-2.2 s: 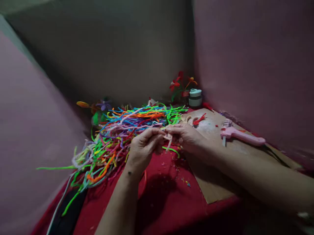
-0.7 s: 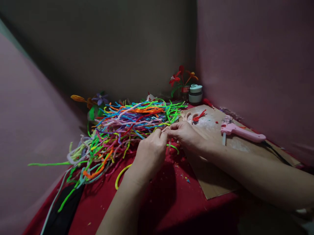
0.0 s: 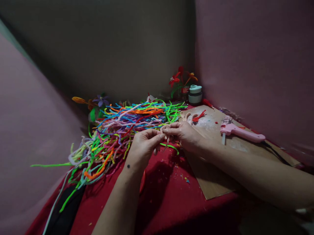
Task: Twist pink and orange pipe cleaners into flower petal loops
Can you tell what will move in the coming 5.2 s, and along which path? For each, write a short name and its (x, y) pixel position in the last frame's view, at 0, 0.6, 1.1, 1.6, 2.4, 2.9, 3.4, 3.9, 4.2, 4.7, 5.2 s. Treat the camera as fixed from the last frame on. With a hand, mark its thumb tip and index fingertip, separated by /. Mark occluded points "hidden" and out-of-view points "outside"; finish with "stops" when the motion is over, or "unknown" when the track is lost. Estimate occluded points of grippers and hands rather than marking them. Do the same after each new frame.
pale pink pipe cleaner petal: (164, 133) (165, 130) (166, 135) (166, 132) (167, 135) (163, 129) (158, 126) (161, 127) (161, 127) (161, 128) (164, 132)
left hand: (168, 134)/(164, 139) (168, 139)/(165, 137) (168, 136)/(167, 138) (163, 144)/(162, 148) (167, 135)/(168, 139) (164, 132)/(163, 137) (161, 130)/(160, 133) (164, 132)/(164, 132) (165, 132)/(165, 132) (167, 133)/(166, 133) (169, 136)/(166, 138)
right hand: (163, 131)/(165, 135) (163, 130)/(166, 133) (163, 131)/(165, 133) (165, 127)/(168, 130) (163, 130)/(166, 133) (162, 134)/(164, 134) (162, 133)/(166, 134) (165, 125)/(169, 127) (163, 128)/(168, 130) stops

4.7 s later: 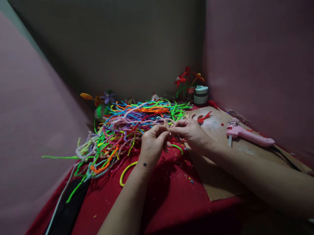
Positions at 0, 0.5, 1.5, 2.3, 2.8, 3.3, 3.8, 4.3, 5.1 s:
pale pink pipe cleaner petal: (167, 127) (170, 130) (167, 132) (166, 138) (167, 140) (165, 140) (164, 140) (166, 140) (166, 138)
left hand: (172, 132)/(172, 131) (175, 135)/(171, 137) (167, 132)/(169, 128) (167, 135)/(166, 141) (167, 134)/(166, 138) (165, 135)/(164, 142) (164, 137)/(164, 142) (168, 135)/(166, 141) (167, 135)/(166, 143)
right hand: (169, 129)/(173, 132) (170, 128)/(175, 131) (167, 139)/(171, 135) (168, 142)/(168, 136) (169, 142)/(170, 137) (166, 144)/(168, 144) (161, 144)/(169, 148) (163, 149)/(169, 150) (162, 148)/(166, 151)

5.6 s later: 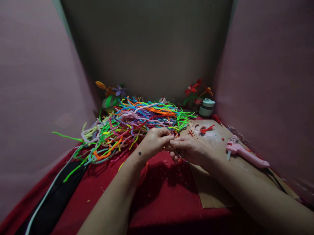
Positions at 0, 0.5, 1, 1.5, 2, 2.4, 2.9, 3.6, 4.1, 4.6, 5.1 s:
pale pink pipe cleaner petal: (172, 142) (175, 139) (176, 134) (178, 133) (181, 131) (179, 131) (171, 140) (171, 139) stops
left hand: (174, 138)/(171, 142) (175, 137)/(174, 141) (177, 137)/(177, 141) (169, 132)/(169, 136) (185, 139)/(183, 142) (165, 136)/(165, 137) (172, 134)/(172, 137) (172, 134)/(170, 138) (172, 133)/(168, 139) (174, 136)/(170, 139) (173, 134)/(172, 139)
right hand: (170, 144)/(170, 150) (169, 145)/(170, 151) (173, 134)/(172, 140) (177, 129)/(177, 132) (177, 131)/(176, 134) (176, 129)/(175, 136) (168, 145)/(170, 151) (168, 144)/(171, 151) (171, 145)/(172, 146) (169, 140)/(171, 145) (170, 137)/(173, 143)

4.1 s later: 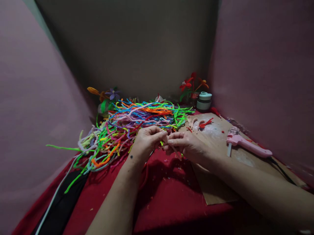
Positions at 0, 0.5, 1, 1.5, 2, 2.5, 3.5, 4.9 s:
pale pink pipe cleaner petal: (166, 138) (169, 136) (167, 136) (171, 138) (169, 139) (170, 142) (173, 139) (173, 130)
left hand: (168, 132)/(165, 138) (170, 135)/(167, 138) (170, 133)/(169, 138) (170, 136)/(170, 143) (169, 139)/(170, 143) (170, 137)/(167, 142) (170, 137)/(171, 140) (162, 127)/(162, 128)
right hand: (168, 145)/(169, 145) (166, 140)/(169, 145) (166, 137)/(171, 142) (170, 141)/(172, 141) (167, 142)/(168, 144) (164, 144)/(167, 151) (168, 145)/(172, 150) (173, 130)/(175, 130)

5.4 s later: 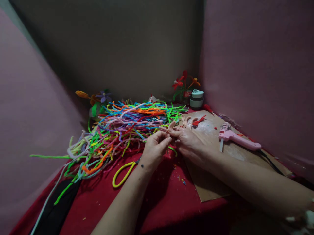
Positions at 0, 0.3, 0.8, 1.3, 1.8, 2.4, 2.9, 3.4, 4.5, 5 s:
pale pink pipe cleaner petal: (170, 129) (168, 130) (162, 135) (160, 137) (162, 139) (162, 142) (163, 139) (164, 138) (169, 129) (169, 130)
left hand: (174, 138)/(170, 141) (170, 149)/(165, 151) (161, 136)/(160, 138) (162, 140)/(159, 141) (164, 145)/(162, 141) (162, 146)/(163, 142) (165, 140)/(165, 138) (162, 135)/(164, 138) (149, 131)/(149, 135) (170, 138)/(168, 141)
right hand: (167, 131)/(170, 131) (164, 131)/(168, 133) (159, 142)/(166, 146) (160, 145)/(165, 148) (161, 149)/(169, 149) (160, 149)/(163, 151) (164, 146)/(168, 149) (165, 144)/(168, 146) (167, 129)/(168, 130) (168, 132)/(169, 132)

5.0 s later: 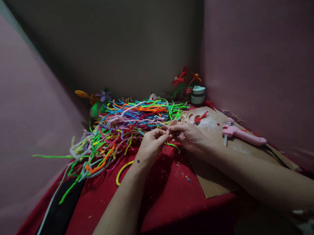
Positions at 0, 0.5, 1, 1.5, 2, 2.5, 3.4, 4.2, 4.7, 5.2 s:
pale pink pipe cleaner petal: (171, 127) (166, 130) (165, 134) (166, 134) (165, 133) (163, 133) (164, 135) (170, 132) (163, 136) (165, 133)
left hand: (173, 134)/(170, 138) (172, 135)/(165, 144) (166, 131)/(163, 136) (170, 135)/(164, 143) (171, 137)/(168, 141) (169, 137)/(165, 136) (165, 132)/(165, 141) (167, 136)/(168, 138) (164, 138)/(167, 150) (164, 138)/(166, 146)
right hand: (170, 129)/(171, 129) (166, 131)/(168, 134) (167, 135)/(167, 138) (167, 131)/(164, 131) (167, 131)/(168, 132) (165, 134)/(168, 137) (164, 133)/(165, 136) (168, 135)/(175, 140) (165, 136)/(165, 139) (165, 133)/(166, 135)

